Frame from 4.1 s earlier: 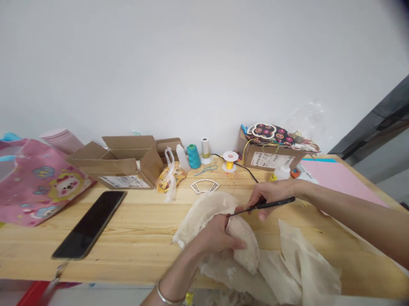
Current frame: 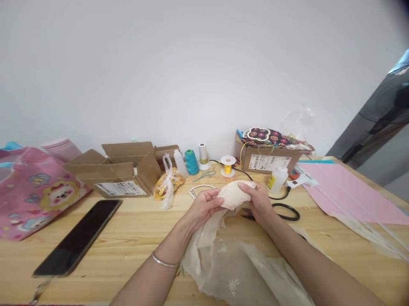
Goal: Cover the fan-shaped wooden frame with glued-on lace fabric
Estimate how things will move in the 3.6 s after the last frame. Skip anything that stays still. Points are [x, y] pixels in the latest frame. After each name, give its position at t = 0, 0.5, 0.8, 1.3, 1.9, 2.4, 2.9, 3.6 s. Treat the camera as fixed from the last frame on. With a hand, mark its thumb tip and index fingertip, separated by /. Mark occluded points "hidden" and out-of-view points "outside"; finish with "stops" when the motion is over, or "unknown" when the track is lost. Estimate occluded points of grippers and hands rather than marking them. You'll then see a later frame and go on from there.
lace-covered fan-shaped frame: [234, 195] [226, 191] [226, 191] [232, 189] [229, 191] [229, 185] [226, 189] [221, 194]
left hand: [226, 200]/[231, 189] [224, 193]/[221, 183] [232, 199]/[228, 186] [223, 192]/[229, 187] [215, 185]/[222, 188] [224, 190]/[224, 189] [223, 192]/[222, 188] [218, 191]/[212, 182]
right hand: [238, 184]/[239, 184] [233, 186]/[234, 190] [233, 186]/[234, 192] [239, 183]/[240, 187] [235, 185]/[240, 191] [226, 191]/[231, 181] [230, 187]/[229, 184] [226, 197]/[231, 192]

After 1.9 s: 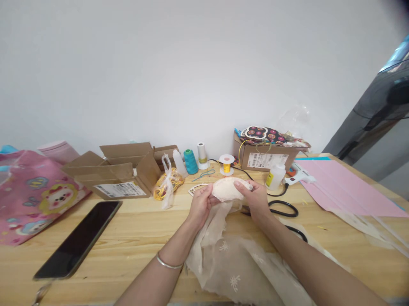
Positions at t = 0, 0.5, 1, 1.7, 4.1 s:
lace-covered fan-shaped frame: [229, 189] [229, 183] [226, 187] [220, 192] [217, 185]
left hand: [214, 183]/[222, 186] [223, 189]/[223, 187] [222, 190]/[221, 186] [218, 189]/[211, 181] unknown
right hand: [235, 182]/[239, 189] [226, 189]/[230, 180] [230, 185]/[229, 182] [226, 195]/[231, 190] [226, 190]/[230, 191]

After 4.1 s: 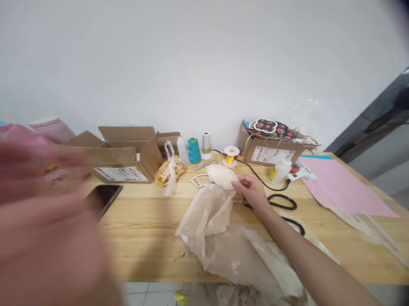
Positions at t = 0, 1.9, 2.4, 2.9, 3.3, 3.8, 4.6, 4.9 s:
lace-covered fan-shaped frame: [222, 176] [224, 174] [226, 174] [226, 176] [226, 175] [222, 179] [221, 184] [224, 185]

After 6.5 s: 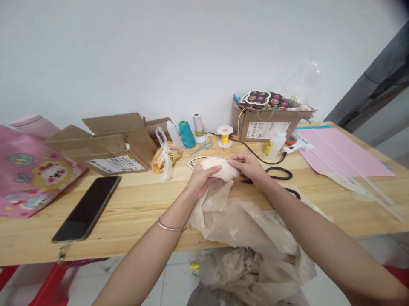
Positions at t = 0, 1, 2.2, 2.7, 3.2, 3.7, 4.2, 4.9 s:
black scissors: [275, 179] [275, 179] [275, 179] [275, 179] [275, 179] [275, 179] [270, 178] [233, 166]
lace-covered fan-shaped frame: [220, 167] [216, 165] [202, 157] [204, 157] [206, 158] [211, 164] [218, 168] [217, 175]
cream lace fabric: [245, 226] [245, 226] [347, 198] [289, 241] [311, 213] [340, 176] stops
left hand: [222, 167]/[221, 160] [213, 161]/[214, 155] [200, 153]/[199, 146] [201, 155]/[201, 148] [203, 155]/[203, 147] [210, 160]/[210, 154] [219, 169]/[218, 162] [216, 170]/[215, 165]
right hand: [227, 161]/[228, 164] [242, 191]/[238, 182] outside/[408, 141] [242, 269]/[239, 247] unknown

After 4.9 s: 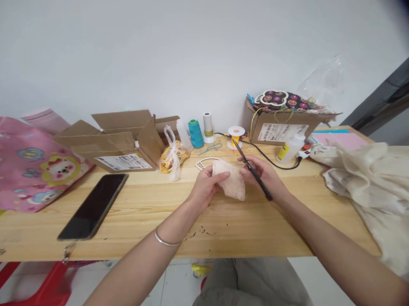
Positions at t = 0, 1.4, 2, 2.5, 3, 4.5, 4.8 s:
black scissors: [252, 171] [256, 186] [257, 186] [257, 188] [259, 188] [256, 187] [259, 188]
lace-covered fan-shaped frame: [230, 178] [232, 183] [231, 183] [231, 183] [232, 185] [234, 189] [235, 190]
left hand: [230, 174]/[228, 168] [232, 179]/[227, 170] [233, 179]/[226, 169] [232, 180]/[225, 168] [233, 181]/[226, 169] [236, 185]/[230, 170] [237, 187]/[230, 170]
right hand: [240, 174]/[239, 163] [247, 192]/[246, 181] [247, 191]/[249, 184] [247, 193]/[252, 188] [249, 194]/[251, 184] [248, 197]/[248, 182] [249, 195]/[251, 184]

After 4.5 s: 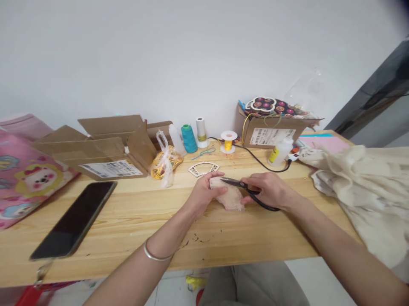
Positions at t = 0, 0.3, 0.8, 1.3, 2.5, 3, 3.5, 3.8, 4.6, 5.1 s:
black scissors: [250, 190] [253, 191] [253, 190] [254, 189] [251, 185] [251, 186] [251, 184] [251, 184] [256, 175] [255, 174]
lace-covered fan-shaped frame: [228, 193] [229, 194] [229, 195] [231, 194] [232, 197] [233, 199] [233, 200] [233, 200] [233, 199] [235, 180]
left hand: [230, 189]/[224, 174] [231, 191]/[224, 174] [230, 190]/[224, 174] [231, 190]/[224, 173] [234, 192]/[226, 173] [234, 194]/[227, 173] [234, 195]/[227, 173] [234, 195]/[227, 172] [234, 193]/[223, 169] [241, 175]/[219, 151]
right hand: [242, 201]/[242, 186] [243, 199]/[245, 188] [244, 196]/[246, 187] [246, 203]/[242, 184] [245, 202]/[240, 184] [243, 197]/[244, 185] [245, 196]/[243, 184] [245, 195]/[242, 183] [243, 181]/[243, 182] [244, 179]/[242, 171]

